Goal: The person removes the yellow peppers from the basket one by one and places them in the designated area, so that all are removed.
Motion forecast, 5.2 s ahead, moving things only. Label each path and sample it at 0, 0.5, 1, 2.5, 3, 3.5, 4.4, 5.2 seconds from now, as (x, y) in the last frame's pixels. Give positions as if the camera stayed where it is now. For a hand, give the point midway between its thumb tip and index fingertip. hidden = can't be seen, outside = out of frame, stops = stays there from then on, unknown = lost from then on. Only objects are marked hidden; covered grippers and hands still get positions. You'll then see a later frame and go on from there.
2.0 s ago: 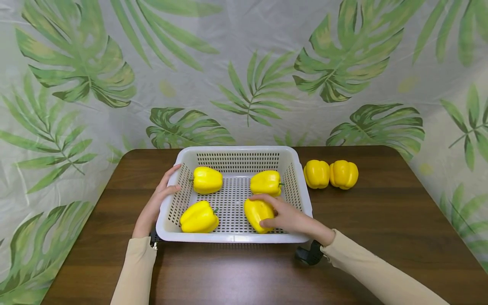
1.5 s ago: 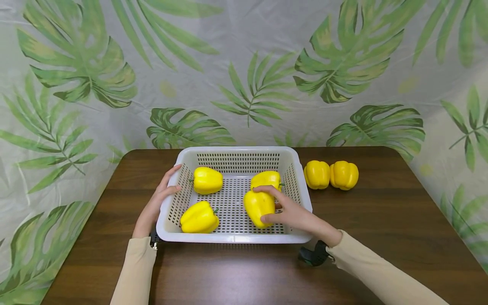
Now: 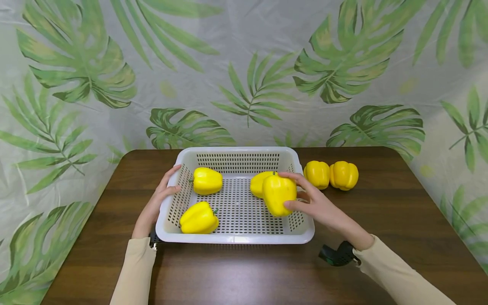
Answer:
yellow bell pepper: (279, 196) (286, 193) (293, 190) (304, 184) (314, 182) (322, 182) (335, 184) (345, 182)
right hand: (284, 187) (292, 185) (299, 182) (312, 175) (322, 172) (329, 173) (342, 175) (353, 176)

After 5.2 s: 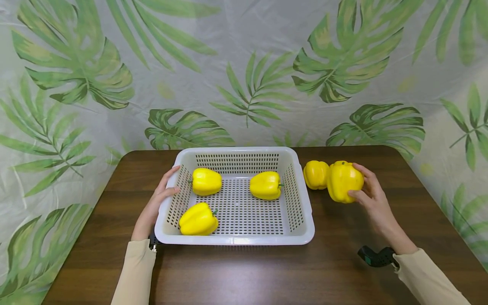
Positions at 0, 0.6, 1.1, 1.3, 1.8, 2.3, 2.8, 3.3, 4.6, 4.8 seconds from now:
yellow bell pepper: (345, 182) (360, 181) (368, 179) (373, 179) (379, 179) (379, 181) (376, 180) stops
right hand: (353, 176) (368, 171) (378, 171) (382, 171) (386, 171) (387, 172) (383, 170) (380, 170) (373, 162) (361, 161)

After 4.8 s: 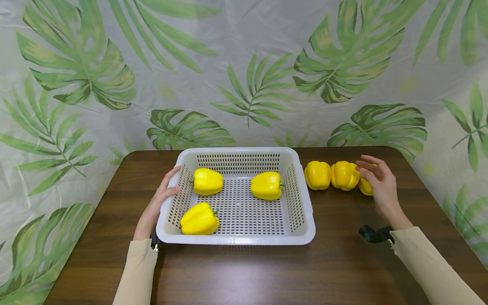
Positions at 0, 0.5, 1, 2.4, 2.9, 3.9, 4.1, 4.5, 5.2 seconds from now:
right hand: (362, 162) (339, 162) (321, 159) (258, 161) (244, 163) (226, 171) (222, 172) (213, 176) (207, 180)

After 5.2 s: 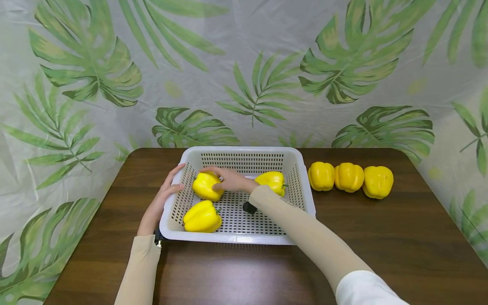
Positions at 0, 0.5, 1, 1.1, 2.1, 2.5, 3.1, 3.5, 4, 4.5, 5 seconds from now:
yellow bell pepper: (207, 186) (208, 189) (213, 181) (215, 180) (231, 172) (241, 170) (257, 169) (267, 171) (278, 170) (292, 170) (307, 170)
right hand: (211, 178) (209, 181) (214, 173) (215, 172) (232, 164) (243, 162) (260, 160) (270, 162) (282, 160) (297, 160) (313, 159)

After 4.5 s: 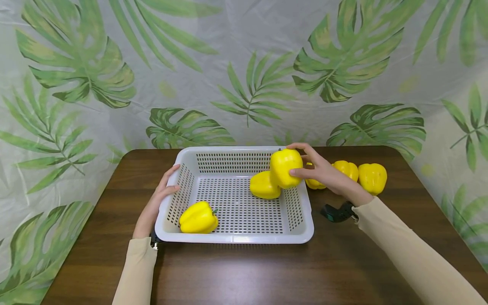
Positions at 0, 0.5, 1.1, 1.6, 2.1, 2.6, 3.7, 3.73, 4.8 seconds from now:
yellow bell pepper: (287, 169) (302, 168) (318, 173) (325, 181) (324, 195) (326, 205) stops
right hand: (292, 159) (308, 158) (326, 162) (332, 171) (332, 184) (332, 195) (336, 186) (336, 186) (307, 168)

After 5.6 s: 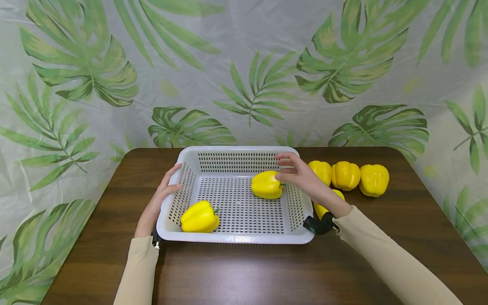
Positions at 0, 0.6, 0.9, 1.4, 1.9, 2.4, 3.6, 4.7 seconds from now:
yellow bell pepper: (267, 185) (267, 185) (262, 184) (262, 184) (260, 186) (259, 188) (263, 179) (280, 175)
right hand: (279, 166) (269, 171) (265, 172) (267, 175) (261, 177) (258, 180) (267, 169) (287, 163)

